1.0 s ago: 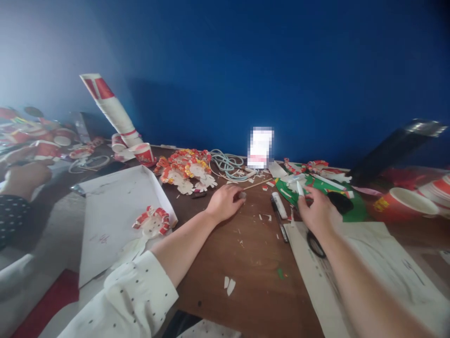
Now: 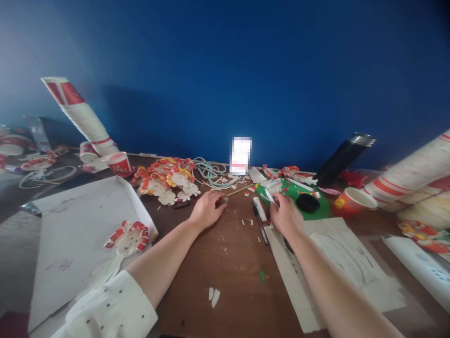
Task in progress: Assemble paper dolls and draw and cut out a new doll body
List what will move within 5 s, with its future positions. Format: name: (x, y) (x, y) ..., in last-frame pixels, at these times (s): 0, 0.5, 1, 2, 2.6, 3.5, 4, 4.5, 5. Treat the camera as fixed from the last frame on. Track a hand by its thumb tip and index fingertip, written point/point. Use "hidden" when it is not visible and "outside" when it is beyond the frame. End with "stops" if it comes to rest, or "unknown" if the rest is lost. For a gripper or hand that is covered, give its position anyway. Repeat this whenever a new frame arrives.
white glue stick: (259, 209) (259, 209) (259, 209) (262, 202) (267, 196) (284, 196) (278, 198) (256, 207) (255, 208)
small translucent cap: (224, 200) (226, 198) (227, 203) (228, 205) (227, 205) (228, 207) (231, 206) (237, 206) (240, 207)
slim white pen-shaped tool: (269, 196) (268, 197) (268, 197) hidden hidden (260, 204) stops
left hand: (224, 203)/(227, 197) (225, 202)/(226, 194) (228, 207)/(229, 202) (228, 209)/(229, 204) (228, 210)/(229, 204) (229, 212)/(230, 206) (232, 209)/(231, 203) (238, 210)/(235, 203) (240, 212)/(237, 205)
right hand: (274, 203)/(272, 195) (272, 202)/(270, 194) (272, 203)/(270, 194) (261, 204)/(264, 198) (269, 196)/(265, 198) (286, 193)/(287, 196) (275, 197)/(276, 196) (252, 208)/(253, 201) (251, 211)/(251, 203)

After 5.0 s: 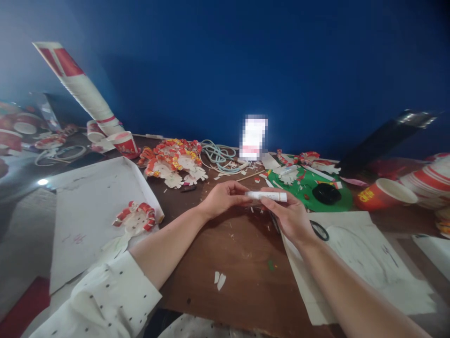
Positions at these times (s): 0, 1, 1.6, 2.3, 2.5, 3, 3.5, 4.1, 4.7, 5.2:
white glue stick: (269, 196) (301, 197) (294, 193) stops
black pen: (275, 223) (275, 223) (257, 204) (229, 214) (226, 211) (227, 208) (234, 206) (273, 203) (318, 201) (370, 212)
left hand: (250, 200)/(247, 192) (242, 198)/(244, 200) (244, 201)/(246, 200) (249, 199)/(252, 200) (251, 198)/(252, 198) (253, 198)/(247, 204) (250, 191)/(244, 200) (250, 189)/(245, 204) (245, 184)/(241, 193) (274, 163)/(268, 163)
right hand: (263, 199)/(263, 190) (295, 190)/(301, 195) (265, 206)/(266, 201) (250, 206)/(251, 206) (248, 206)/(250, 201) (249, 208)/(253, 187) (250, 212)/(246, 191) (256, 208)/(246, 191) (258, 205)/(258, 194) (266, 208)/(269, 193)

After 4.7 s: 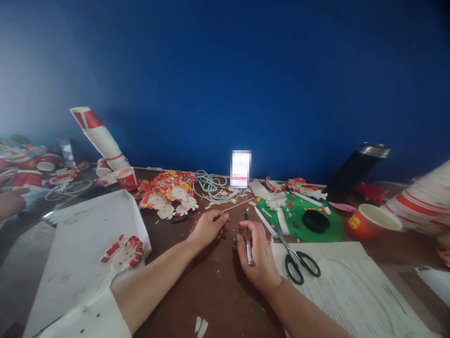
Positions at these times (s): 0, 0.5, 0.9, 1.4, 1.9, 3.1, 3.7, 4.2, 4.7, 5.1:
black pen: (248, 238) (256, 240) (257, 234) (263, 234) (255, 232) hidden hidden (231, 231) (246, 211) (310, 203)
white rectangular paper piece: (259, 189) (260, 189) (263, 185) (232, 208) (226, 218) (231, 234) (230, 226) (216, 216) (218, 212) (229, 239)
left hand: (230, 213)/(228, 222) (261, 190)/(257, 190) (265, 190)/(262, 188) (222, 211)/(223, 208) (218, 224)/(224, 223) (225, 233)/(228, 221) (226, 231)/(226, 221) (210, 218)/(210, 213) (210, 218)/(212, 210) (222, 232)/(222, 236)
right hand: (241, 236)/(240, 224) (247, 239)/(246, 224) (249, 234)/(249, 220) (254, 227)/(257, 212) (257, 229)/(251, 215) (236, 234)/(239, 219) (229, 238)/(232, 222) (242, 222)/(236, 217) (254, 213)/(255, 208) (298, 206)/(297, 201)

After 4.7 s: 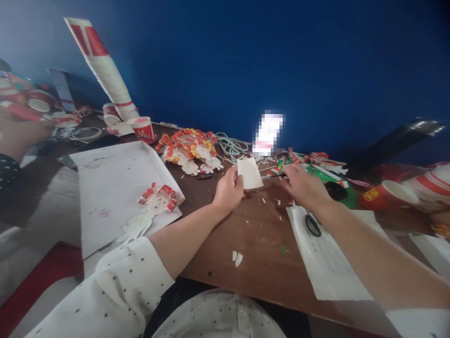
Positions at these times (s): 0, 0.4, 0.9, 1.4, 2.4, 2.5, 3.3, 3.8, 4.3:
black pen: (279, 174) (355, 170) (319, 192) (334, 193) (342, 195) (332, 196) (314, 201) hidden hidden
white rectangular paper piece: (250, 173) (260, 197) (261, 208) (257, 206) (259, 205) stops
left hand: (241, 177)/(241, 171) (254, 190)/(252, 194) (254, 196)/(247, 207) (250, 195)/(247, 201) (248, 199)/(247, 194) (248, 199)/(247, 194) (258, 200)/(258, 202) (257, 200)/(257, 202) (255, 193)/(256, 194)
right hand: (284, 178)/(283, 173) (335, 173)/(334, 169) (305, 188)/(313, 187) (322, 182)/(330, 181) (320, 182)/(322, 178) (317, 184)/(315, 180) (320, 199)/(307, 193) (311, 183)/(308, 176) (299, 173)/(297, 175)

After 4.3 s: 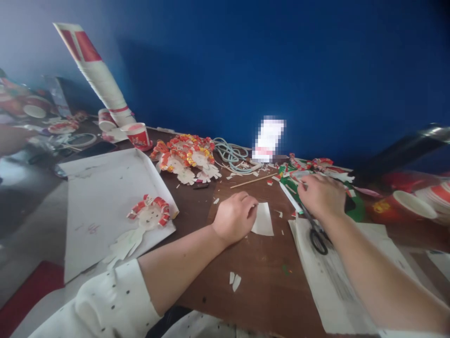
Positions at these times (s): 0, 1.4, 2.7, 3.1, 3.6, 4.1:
white rectangular paper piece: (262, 219) (259, 213) (261, 213) (261, 217) (261, 215) (260, 206)
paper doll body cutout: (301, 176) (255, 215) (258, 221) (261, 221) (260, 221) (259, 208)
left hand: (254, 206)/(256, 207) (249, 209)/(250, 210) (256, 220)/(258, 221) (255, 221)/(257, 223) (258, 221)/(257, 222) (264, 205)/(256, 199)
right hand: (302, 183)/(300, 184) (263, 226)/(258, 225) (267, 227)/(262, 227) (277, 214)/(274, 208) (262, 213)/(261, 205) (266, 205)/(267, 194)

